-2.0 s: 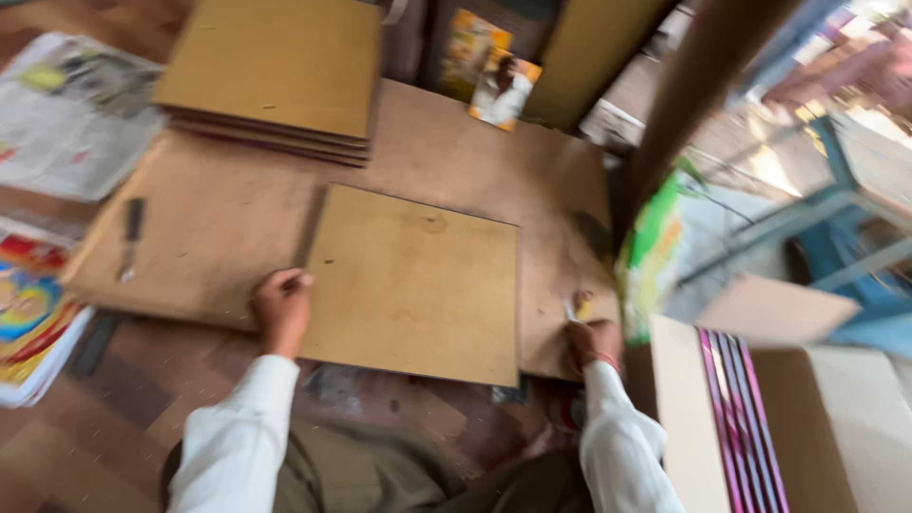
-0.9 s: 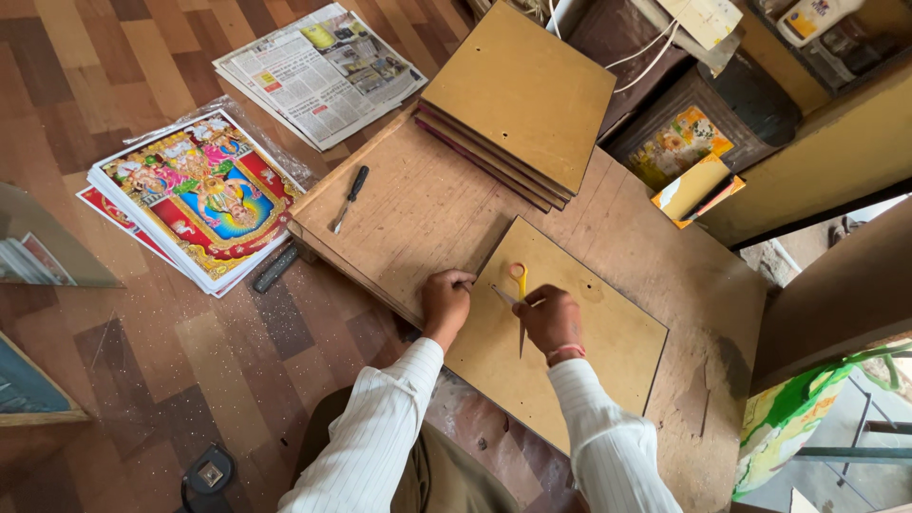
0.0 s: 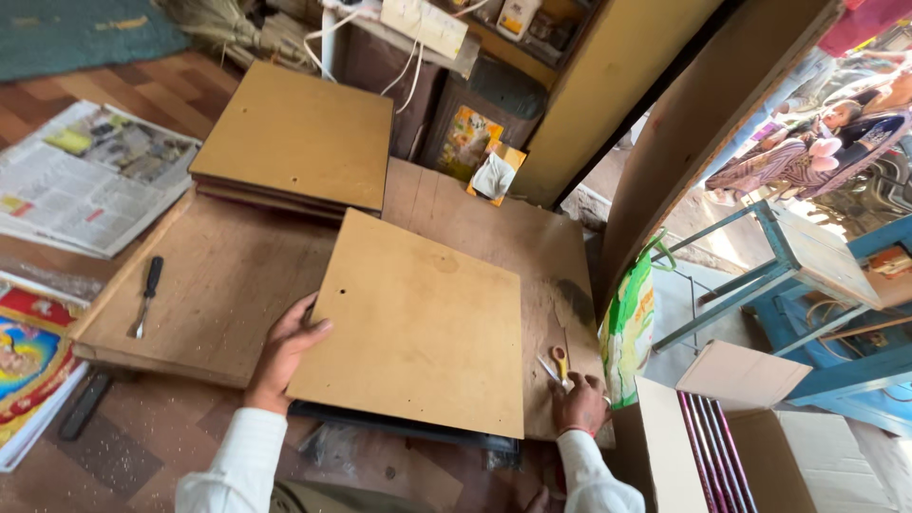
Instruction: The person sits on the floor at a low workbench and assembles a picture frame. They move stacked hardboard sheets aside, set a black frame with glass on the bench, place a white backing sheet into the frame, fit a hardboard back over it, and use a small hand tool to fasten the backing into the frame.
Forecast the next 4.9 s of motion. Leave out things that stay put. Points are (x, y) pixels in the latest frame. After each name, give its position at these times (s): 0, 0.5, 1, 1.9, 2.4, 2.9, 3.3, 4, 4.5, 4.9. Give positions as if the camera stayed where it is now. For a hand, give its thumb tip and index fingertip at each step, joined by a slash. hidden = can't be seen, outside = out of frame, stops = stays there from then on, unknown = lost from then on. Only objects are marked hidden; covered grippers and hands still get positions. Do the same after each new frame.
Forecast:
tan hardboard sheet: (420, 325) (382, 236) (320, 141) (322, 164) stops
black picture frame: (406, 426) (406, 426) (354, 327) (428, 351) stops
clear glass pane: hidden hidden hidden hidden hidden hidden (339, 341) (423, 357) (430, 358) (431, 358)
left hand: (325, 326)/(328, 294) (247, 300)/(283, 289) (300, 294)/(316, 287) outside outside outside (102, 286)/(110, 280) (305, 299)/(301, 292) (356, 345)/(349, 324) (358, 350)/(355, 330)
right hand: (550, 374)/(564, 371) (511, 290)/(496, 285) (411, 184)/(419, 189) (217, 450)/(217, 428) (425, 414)/(426, 397) (472, 449)/(470, 436) (501, 395)/(483, 368) (535, 365)/(527, 351) (509, 371)/(501, 361) (505, 378)/(500, 368)

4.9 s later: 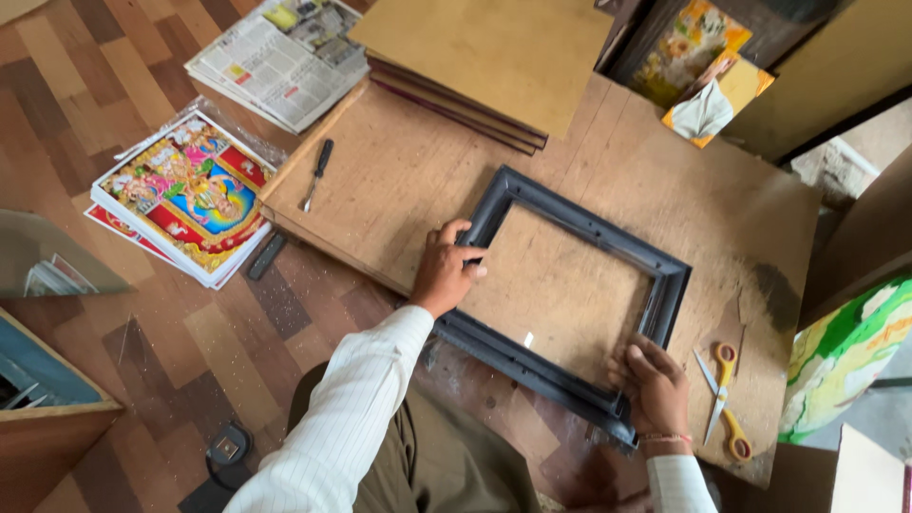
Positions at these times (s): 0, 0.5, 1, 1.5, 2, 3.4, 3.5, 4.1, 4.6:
left hand: (483, 272)/(485, 251) (480, 272)/(482, 251) (472, 273)/(475, 249) (476, 275)/(476, 247) (476, 276)/(476, 249) (496, 256)/(497, 234) (495, 257)/(495, 238) (476, 257)/(476, 232) (468, 252)/(473, 228)
right hand: (635, 351)/(632, 337) (608, 354)/(639, 343) (624, 362)/(666, 354) (620, 358)/(651, 356) (608, 343)/(640, 314) (618, 349)/(653, 325) (617, 349)/(653, 324) (602, 346)/(639, 323) (599, 347)/(632, 319)

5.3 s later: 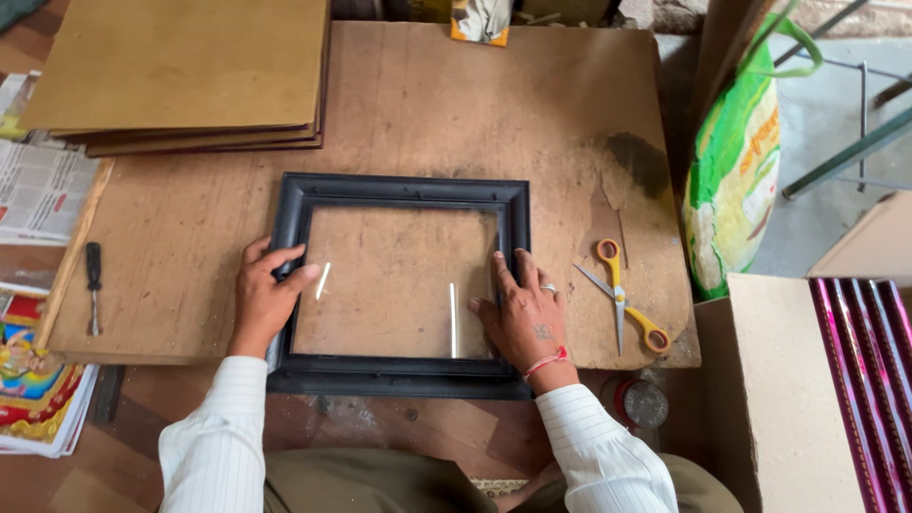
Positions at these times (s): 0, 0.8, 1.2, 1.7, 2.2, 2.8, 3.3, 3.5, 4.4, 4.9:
clear glass pane: (400, 281) (396, 278) (400, 276) (381, 277) (387, 282) (397, 290) (403, 286) (402, 286) (406, 278) (401, 278)
left hand: (314, 271)/(301, 248) (346, 277)/(316, 241) (345, 271)/(324, 251) (318, 248)/(308, 236) (285, 280)/(289, 245) (324, 272)/(310, 254) (339, 276)/(327, 255) (339, 274)/(326, 256) (336, 270)/(328, 253) (329, 285)/(320, 260)
right hand: (475, 305)/(499, 254) (499, 291)/(510, 248) (503, 288)/(522, 248) (522, 270)/(528, 253) (549, 260)/(548, 236) (522, 268)/(511, 250) (521, 269)/(511, 250) (520, 269)/(510, 250) (505, 271)/(525, 241) (534, 283)/(573, 256)

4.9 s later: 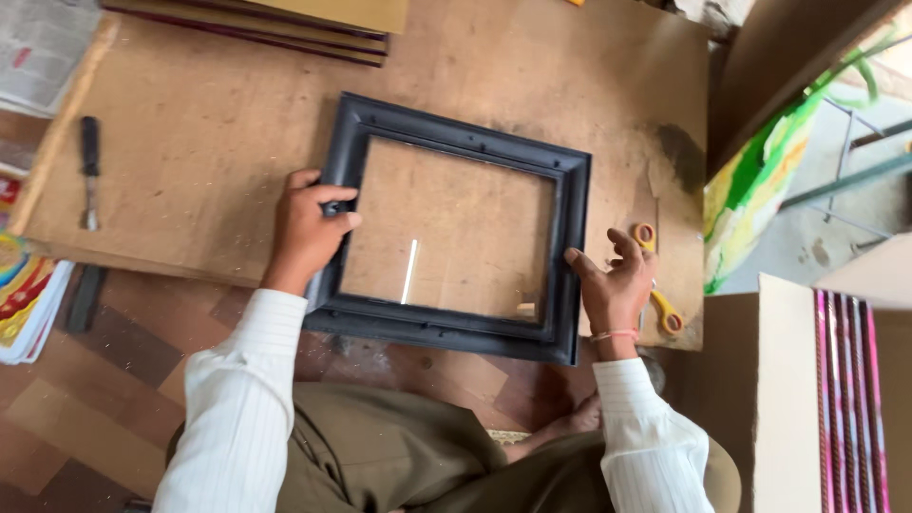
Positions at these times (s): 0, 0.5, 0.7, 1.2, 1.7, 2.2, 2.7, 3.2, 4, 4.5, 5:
left hand: (355, 221)/(350, 193) (354, 221)/(350, 192) (356, 219)/(353, 190) (422, 219)/(406, 179) (546, 262)/(541, 193) (548, 249)/(548, 199) (547, 249)/(548, 203) (545, 255)/(551, 204) (543, 251)/(542, 203) (545, 247)/(548, 204) (370, 203)/(327, 151)
right hand: (563, 256)/(604, 237) (543, 268)/(590, 237) (539, 266)/(560, 220) (577, 227)/(588, 222) (565, 224)/(570, 225) (568, 250)/(574, 254) (560, 285)/(567, 287) (534, 282)/(565, 280) (572, 223)/(580, 220) (560, 220)/(582, 231) (554, 226)/(586, 218)

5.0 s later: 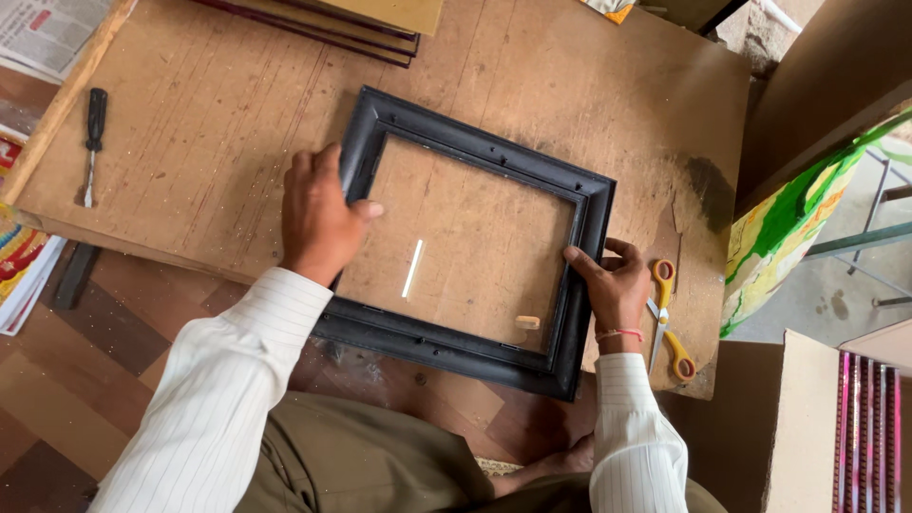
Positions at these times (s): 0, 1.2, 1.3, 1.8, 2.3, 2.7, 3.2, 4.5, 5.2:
black picture frame: (459, 242) (462, 252) (465, 252) (462, 249) (460, 247) (461, 249) (458, 248) (450, 240) (449, 387)
clear glass pane: (459, 242) (462, 252) (465, 252) (462, 249) (460, 247) (461, 249) (458, 248) (450, 239) (446, 392)
left hand: (380, 208)/(342, 148) (390, 216)/(380, 166) (390, 216)/(380, 163) (390, 215)/(375, 163) (383, 205)/(368, 155) (374, 201)/(346, 161) (370, 197)/(346, 158) (366, 213)/(323, 155) (238, 397)/(224, 336)
right hand: (569, 252)/(603, 247) (555, 272)/(577, 224) (555, 272)/(579, 222) (551, 274)/(582, 223) (555, 267)/(589, 229) (565, 256)/(602, 235) (563, 251)/(601, 235) (544, 305)/(580, 300) (594, 457)/(615, 442)

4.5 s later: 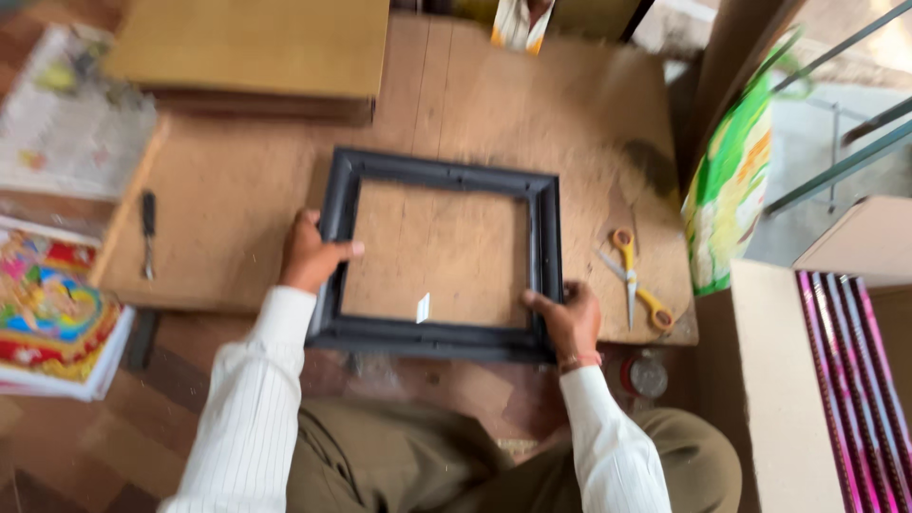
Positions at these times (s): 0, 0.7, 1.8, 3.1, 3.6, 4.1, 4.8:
black picture frame: (436, 254) (430, 344) (421, 347) (499, 314) (503, 305) (501, 306) (484, 373)
clear glass pane: (436, 254) (434, 354) (423, 357) (507, 319) (507, 307) (504, 307) (483, 369)
left hand: (361, 245)/(320, 208) (269, 367)/(253, 320) (266, 349)/(249, 310) (419, 397)/(406, 277) (425, 344)/(414, 254) (406, 320)/(388, 254) (351, 316)/(342, 298)
right hand: (529, 293)/(563, 283) (581, 399)/(597, 382) (576, 411)/(592, 390) (599, 372)/(588, 351) (592, 345)/(582, 326) (601, 353)/(591, 340) (603, 396)/(581, 374)

